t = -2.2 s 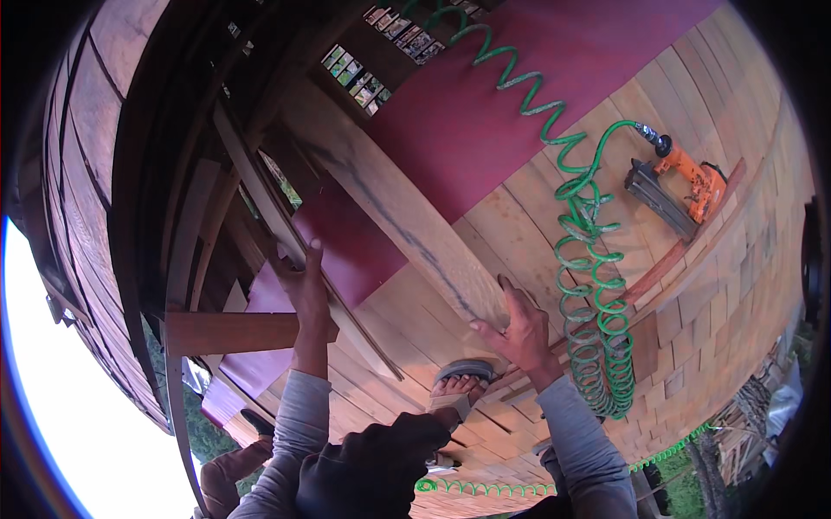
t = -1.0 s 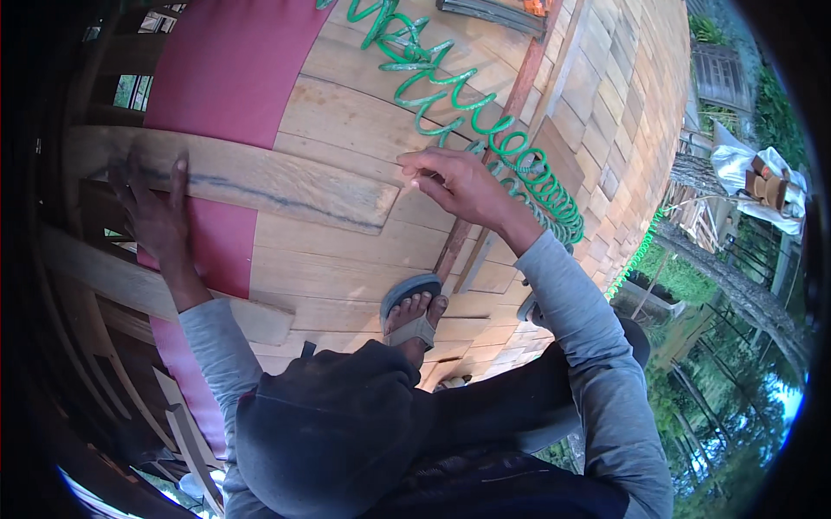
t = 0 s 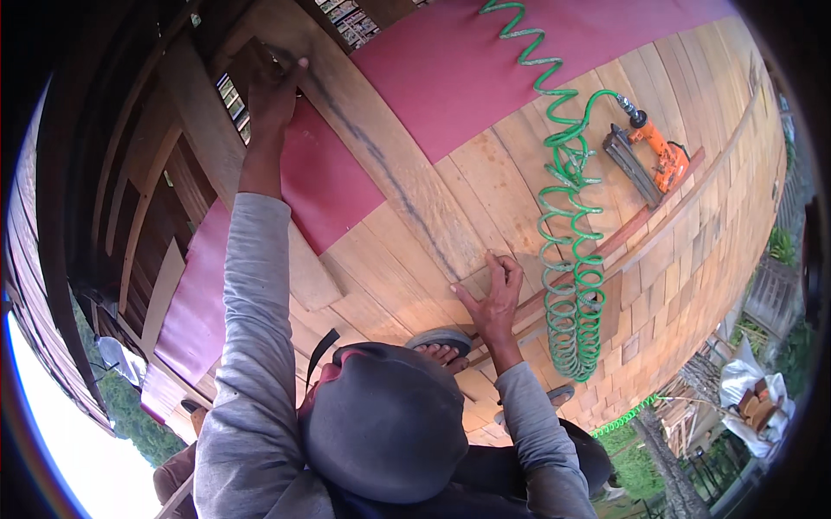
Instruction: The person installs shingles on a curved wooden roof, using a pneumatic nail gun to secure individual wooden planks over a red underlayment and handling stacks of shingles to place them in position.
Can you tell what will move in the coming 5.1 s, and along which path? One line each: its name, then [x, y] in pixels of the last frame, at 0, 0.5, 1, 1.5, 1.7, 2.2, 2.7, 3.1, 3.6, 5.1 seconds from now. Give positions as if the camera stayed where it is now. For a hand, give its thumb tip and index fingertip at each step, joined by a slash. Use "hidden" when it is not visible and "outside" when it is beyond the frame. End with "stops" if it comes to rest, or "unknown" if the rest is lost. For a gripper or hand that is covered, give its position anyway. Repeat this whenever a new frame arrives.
wooden shingle with dark streak: [379, 153] [370, 149] [363, 143] [370, 135] [364, 155] [369, 157] [368, 144] [361, 146] [372, 160] [379, 158]
left hand: [307, 64]/[284, 68] [293, 75]/[287, 82] [303, 84]/[296, 89] [312, 73]/[302, 63] [288, 84]/[280, 84] [289, 76]/[282, 77] [298, 78]/[289, 80] [281, 38]/[257, 18] [263, 8]/outside [273, 21]/[259, 11]
right hand: [456, 287]/[490, 252] [458, 289]/[489, 254] [462, 289]/[492, 256] [468, 289]/[500, 254] [472, 289]/[493, 255] [477, 283]/[493, 262] [481, 276]/[499, 261] [473, 282]/[489, 268] [473, 276]/[491, 265] [482, 278]/[500, 266]

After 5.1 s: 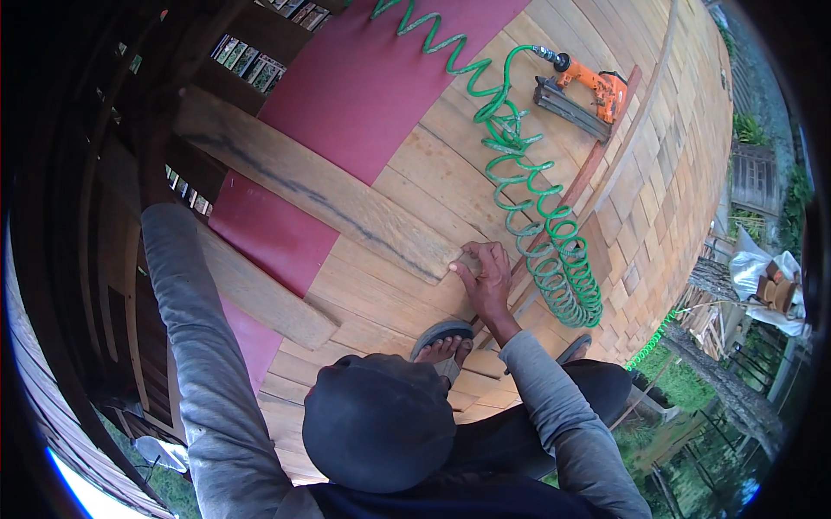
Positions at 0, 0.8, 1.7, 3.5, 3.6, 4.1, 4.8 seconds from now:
wooden shingle with dark streak: [318, 188] [310, 199] [293, 189] hidden hidden hidden [343, 169]
orange pneumatic nail gun: [587, 96] [587, 96] [571, 89] hidden hidden hidden hidden
green coiled air hose: [510, 143] [510, 143] [510, 143] [478, 267] [492, 300] [502, 296] [457, 207]
left hand: [181, 91]/[165, 85] [226, 114]/[207, 91] [358, 147]/[321, 114] [376, 152]/[351, 119] [380, 153]/[355, 120] [379, 150]/[352, 116] [383, 150]/[359, 120]
right hand: [454, 266]/[468, 249] [442, 266]/[459, 250] [570, 50]/[588, 82] [245, 75]/[240, 61] [246, 74]/[240, 61] [240, 76]/[234, 62] [157, 105]/[142, 90]

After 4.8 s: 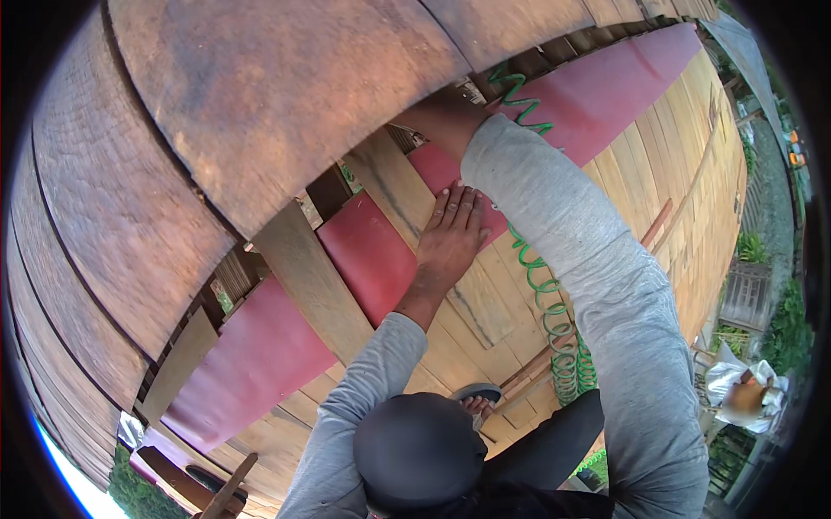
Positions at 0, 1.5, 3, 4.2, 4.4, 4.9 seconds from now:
wooden shingle with dark streak: [422, 227] [415, 229] [464, 245] stops
plain long wooden shingle: [316, 288] [316, 288] [236, 328] [496, 478] [548, 483] [653, 424]
orange pneumatic nail gun: hidden [496, 283] [647, 401] hidden hidden hidden
green coiled air hose: [545, 292] [569, 276] [558, 321] [716, 429] [696, 446] [707, 386]
left hand: [487, 230]/[475, 197] [431, 208]/[435, 181] [309, 404]/[241, 383] outside outside [612, 495]/[587, 495]
right hand: [339, 96]/[325, 68] [502, 319]/[508, 295] [643, 410]/[643, 406] unknown

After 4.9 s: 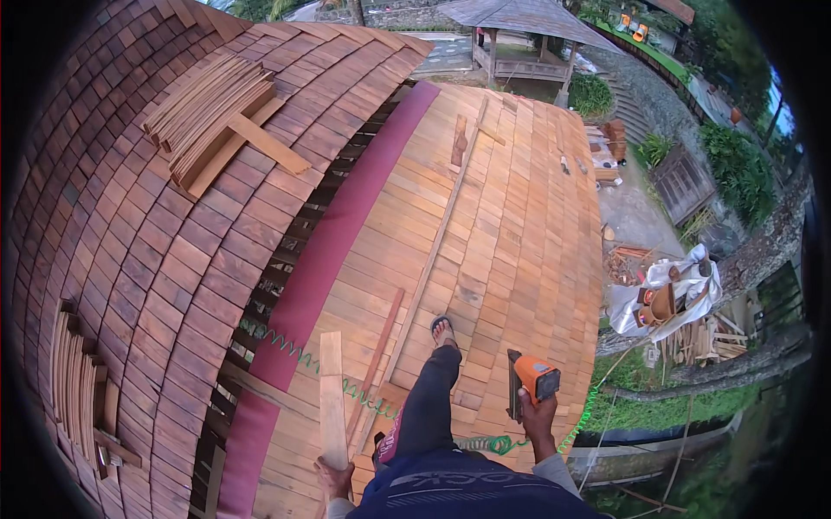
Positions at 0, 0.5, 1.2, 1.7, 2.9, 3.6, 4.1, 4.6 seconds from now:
plain long wooden shingle: [334, 426] [363, 298] [408, 178] [407, 159] [429, 145] [389, 144] [396, 139] [397, 135]
pale long wooden shingle: [331, 363] [377, 264] [415, 178] [411, 159] [441, 137] [437, 143] stops
orange pneumatic nail gun: [532, 380] [525, 232] [510, 140] [512, 125] [477, 156] [456, 156] stops
green coiled air hose: [377, 402] [377, 336] [489, 167] [477, 139] [458, 181] [452, 195] [453, 191] [458, 187]
left hand: [352, 464]/[323, 459] [372, 349]/[347, 341] [406, 222]/[371, 214] [405, 212]/[380, 197] [428, 151]/[422, 150] [366, 166]/[368, 168] [372, 160]/[371, 163] [346, 157]/[344, 155]
right hand: [523, 391]/[532, 381] [521, 234]/[526, 233] [500, 138]/[503, 141] [504, 122]/[508, 126] [472, 156]/[474, 158] [452, 157]/[454, 157] stops

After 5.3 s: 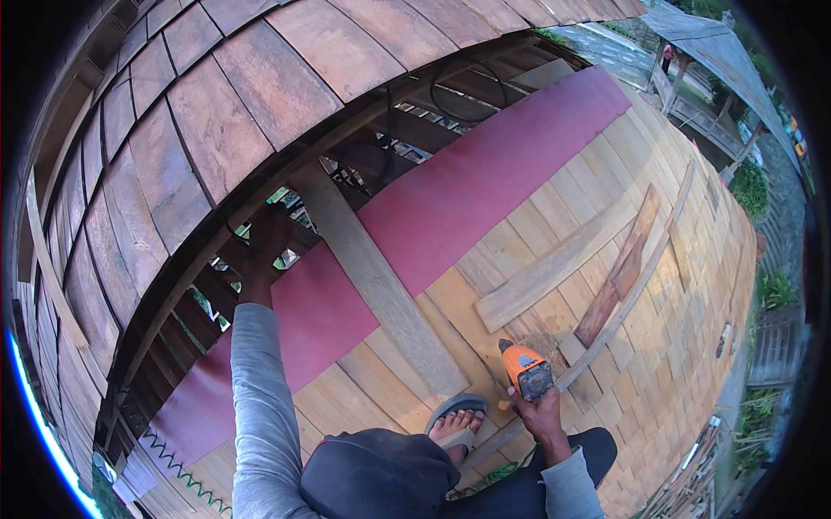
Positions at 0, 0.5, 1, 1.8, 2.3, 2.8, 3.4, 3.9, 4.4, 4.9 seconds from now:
plain long wooden shingle: [377, 285] [377, 285] [377, 285] [409, 273] [405, 266] [405, 266] [398, 283] [376, 270] [381, 261] [374, 269]
orange pneumatic nail gun: [526, 371] [509, 371] [505, 373] [512, 374] [508, 377] [506, 378] [486, 379] [513, 372] [551, 385] [559, 384]
black looped cable: [364, 158] hidden hidden [330, 204] [343, 186] [472, 92] [452, 120] stops
left hand: [282, 220]/[282, 217] [260, 157]/[257, 154] [243, 138]/[237, 136] [428, 247]/[409, 224] [356, 211]/[340, 181] [316, 141]/[317, 104] [411, 267]/[425, 231] [396, 254]/[382, 226] [361, 204]/[303, 189] [351, 197]/[294, 189]
right hand: [510, 391]/[519, 380] [497, 391]/[506, 378] [495, 393]/[503, 377] [499, 395]/[507, 375] [496, 395]/[505, 383] [498, 398]/[507, 383] [484, 401]/[502, 359] [500, 392]/[509, 378] [535, 395]/[539, 386] [541, 395]/[545, 387]

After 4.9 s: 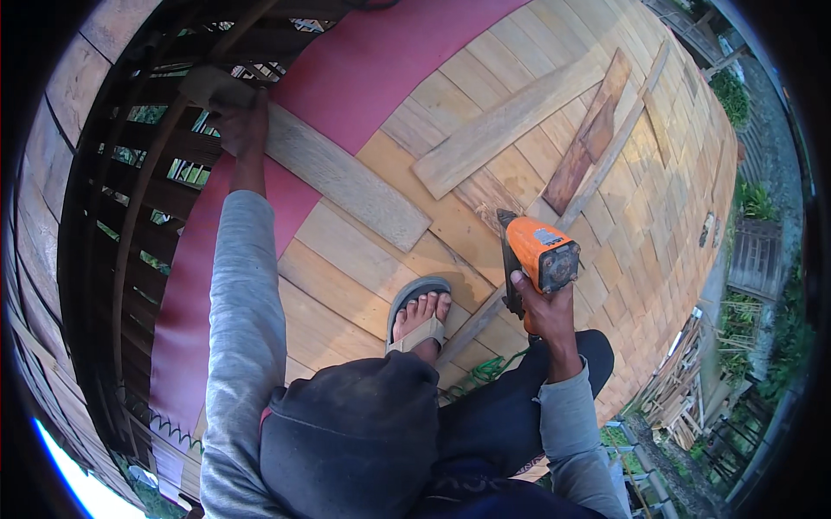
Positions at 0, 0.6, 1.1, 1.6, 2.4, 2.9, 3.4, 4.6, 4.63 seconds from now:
plain long wooden shingle: [312, 158] [311, 156] [323, 158] [326, 156] [319, 168] [330, 159] [326, 159] [336, 150] [332, 154]
orange pneumatic nail gun: [536, 257] [470, 257] [470, 254] [466, 257] [449, 256] [444, 258] [440, 254] [457, 246] [455, 247]
green coiled air hose: [483, 374] [475, 379] [480, 373] [473, 373] [470, 357] stops
left hand: [266, 89]/[206, 104] [272, 96]/[214, 107] [235, 71]/[194, 72] [242, 55]/[204, 55] [225, 61]/[198, 65] [233, 55]/[198, 64] [231, 54]/[197, 64] [234, 49]/[213, 51] [235, 50]/[213, 50]
right hand: [516, 271]/[520, 261] [453, 277]/[458, 267] [456, 280]/[463, 267] [452, 282]/[460, 265] [443, 283]/[447, 259] [452, 288]/[449, 244] [451, 283]/[445, 259] [452, 279]/[452, 250] [450, 280]/[450, 252]

